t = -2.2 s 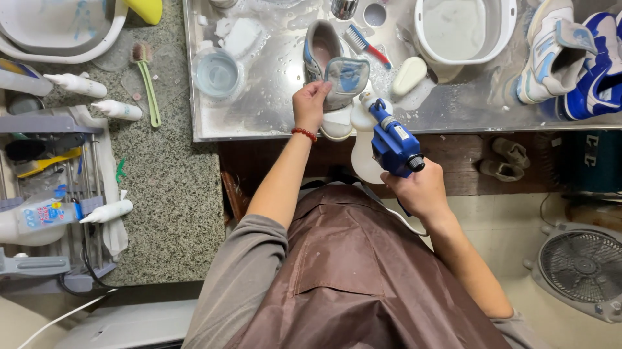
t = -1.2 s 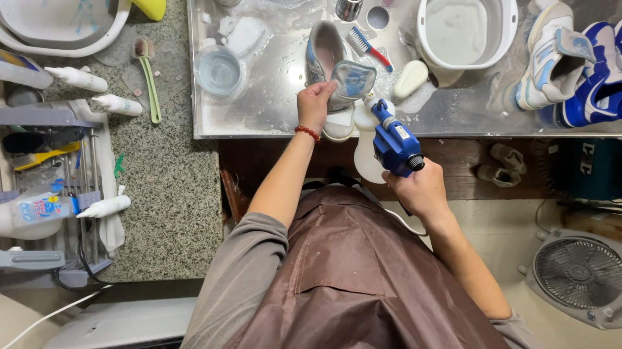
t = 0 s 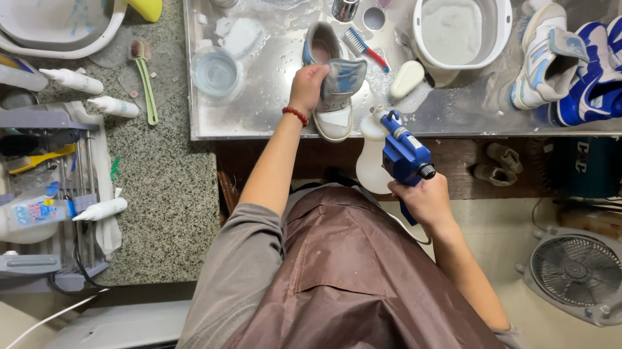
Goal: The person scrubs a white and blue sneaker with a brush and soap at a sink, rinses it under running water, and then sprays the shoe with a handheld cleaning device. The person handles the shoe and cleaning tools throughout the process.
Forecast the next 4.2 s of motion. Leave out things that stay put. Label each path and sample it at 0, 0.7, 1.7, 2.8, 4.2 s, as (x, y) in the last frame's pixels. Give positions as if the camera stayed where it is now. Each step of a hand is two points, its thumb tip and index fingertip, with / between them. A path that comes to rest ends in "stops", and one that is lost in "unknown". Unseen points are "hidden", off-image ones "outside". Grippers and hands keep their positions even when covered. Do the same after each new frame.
blue spray gun with white bottle: (403, 153) (401, 158) (388, 162) (390, 166) (409, 178)
left hand: (327, 67)/(331, 78) (314, 58)/(321, 68) (322, 57)/(326, 71) (319, 55)/(325, 68) (324, 47)/(328, 57)
right hand: (390, 183)/(396, 176) (389, 188)/(395, 185) (381, 191)/(388, 176) (386, 193)/(386, 176) (404, 203)/(406, 191)

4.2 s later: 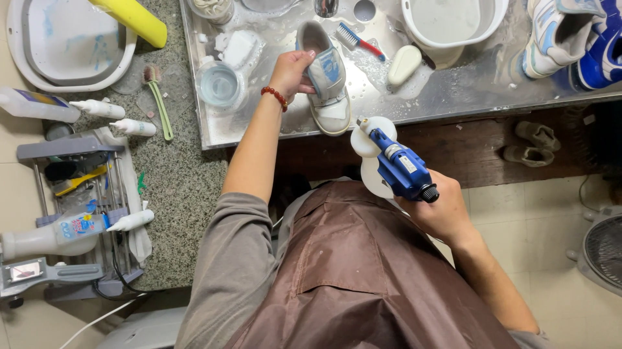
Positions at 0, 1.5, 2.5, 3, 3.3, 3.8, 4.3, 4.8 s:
blue spray gun with white bottle: (399, 168) (403, 165) (396, 170) (402, 168) (404, 170) (408, 167) (423, 174) (415, 174)
left hand: (312, 53)/(318, 62) (308, 56)/(316, 63) (306, 54)/(316, 61) (299, 56)/(313, 60) (295, 58)/(311, 59) (292, 57)/(312, 58) (296, 60)/(312, 59) (300, 56)/(315, 56)
right hand: (397, 194)/(398, 181) (399, 193)/(399, 179) (400, 197)/(402, 183) (403, 194)/(401, 180) (406, 196)/(405, 181) (407, 193)/(406, 178) (413, 204)/(421, 185) (408, 205)/(414, 187)

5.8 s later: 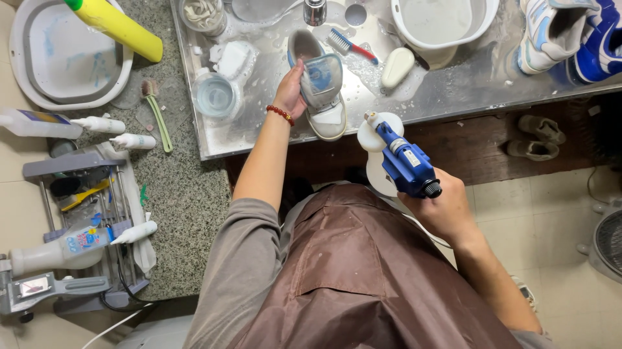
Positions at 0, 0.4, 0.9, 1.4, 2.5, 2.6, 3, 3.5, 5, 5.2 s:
white and light blue sneaker: (319, 81) (320, 83) (321, 83) (322, 84) (322, 82) (322, 82) (321, 81) (317, 81) hidden (316, 69)
blue spray gun with white bottle: (405, 165) (403, 165) (400, 166) (398, 165) (418, 167) (417, 168) (415, 170) (413, 164) (365, 115) (369, 110)
left hand: (298, 61)/(313, 62) (299, 62)/(316, 64) (300, 61)/(317, 66) (302, 60)/(323, 59) (335, 78)/(331, 58) (336, 73)/(332, 68) (323, 64)/(323, 81) (319, 67)/(324, 77) unknown
right hand: (400, 192)/(405, 177) (400, 192)/(400, 176) (400, 192)/(397, 177) (402, 192)/(406, 179) (410, 196)/(418, 179) (408, 197)/(417, 180) (406, 197)/(411, 180) (403, 193)/(407, 175) (371, 148)/(379, 142) (372, 145)/(379, 139)

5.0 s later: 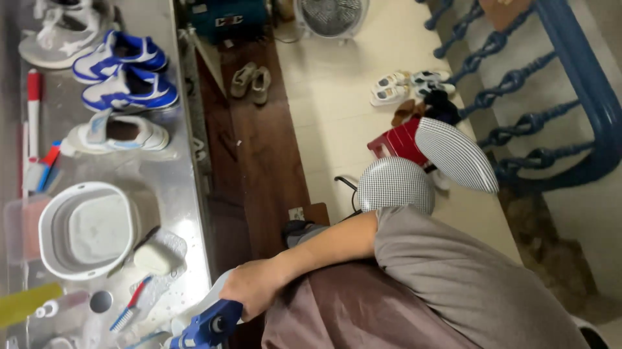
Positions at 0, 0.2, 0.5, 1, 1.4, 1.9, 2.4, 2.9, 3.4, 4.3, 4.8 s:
white and light blue sneaker: hidden (152, 327) (160, 302) (156, 334) (161, 334) (158, 331) (160, 329) (162, 330) (162, 329) (164, 328) (156, 325)
blue spray gun with white bottle: (206, 325) (202, 314) (221, 290) (243, 289) (252, 282) (264, 278) (271, 278) (266, 277) (267, 272) (264, 275) (252, 254)
right hand: (242, 317)/(237, 304) (239, 312)/(235, 301) (250, 298)/(234, 282) (271, 298)/(256, 292) (281, 290)/(266, 284) (292, 286)/(275, 282) (298, 283)/(280, 283) (295, 280)/(278, 281) (294, 277)/(275, 275) (293, 278)/(274, 275) (284, 260)/(270, 251)

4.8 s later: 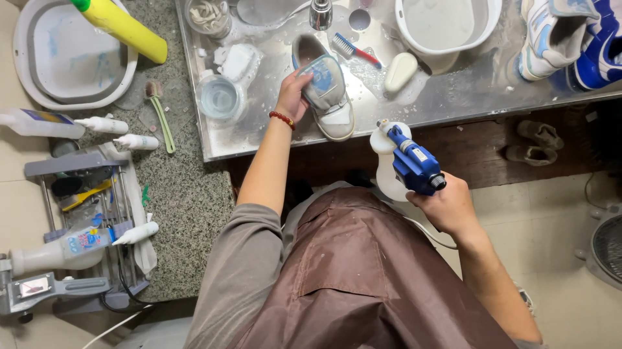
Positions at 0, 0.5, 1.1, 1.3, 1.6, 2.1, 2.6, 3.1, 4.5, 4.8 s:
blue spray gun with white bottle: (412, 163) (406, 162) (410, 170) (410, 171) (409, 169) (398, 168) (398, 169) (401, 166) (397, 147) (397, 147)
left hand: (307, 72)/(315, 66) (311, 71)/(311, 67) (309, 68)/(310, 63) (309, 68)/(310, 63) (309, 68)/(310, 63) (304, 65)/(311, 63) (301, 74)/(307, 63) (306, 79)/(313, 70) (316, 85)/(323, 77) (319, 86)/(326, 78)
right hand: (409, 196)/(416, 182) (406, 192)/(407, 173) (412, 197)/(409, 178) (413, 198)/(409, 180) (412, 197)/(407, 179) (404, 195)/(399, 178) (403, 197)/(399, 179) (404, 194)/(402, 176) (393, 175)/(399, 163) (393, 175)/(398, 162)

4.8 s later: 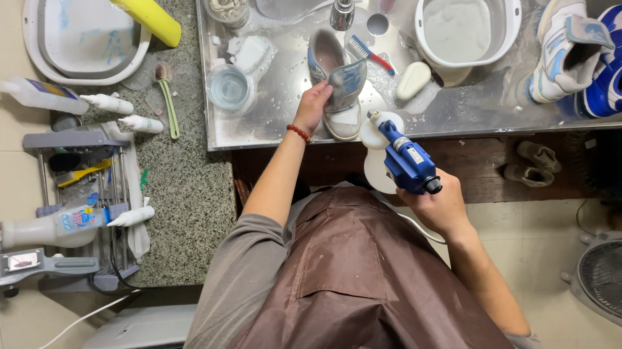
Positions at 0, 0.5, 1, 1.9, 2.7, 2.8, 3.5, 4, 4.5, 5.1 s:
white and light blue sneaker: (336, 83) (338, 84) (335, 91) (330, 81) (320, 83) (320, 75) stops
blue spray gun with white bottle: (407, 161) (418, 160) (432, 183) (425, 172) (407, 173) (407, 172) (404, 182) (404, 178) (404, 175) (408, 175)
left hand: (331, 88)/(338, 80) (333, 91)/(341, 85) (344, 145)/(339, 137) (325, 124)/(325, 119) (312, 131)/(310, 117) (311, 124)/(308, 110) (313, 124)/(309, 110) (314, 123)/(309, 110) (313, 123)/(310, 109) (317, 119)/(312, 107)
right hand: (401, 189)/(407, 176) (409, 190)/(417, 179) (421, 210)/(428, 203) (414, 203)/(418, 199) (402, 201)/(407, 194) (402, 202)/(407, 196) (408, 207)/(407, 191) (409, 204)/(408, 188) (408, 203)/(405, 184) (409, 205)/(413, 188)

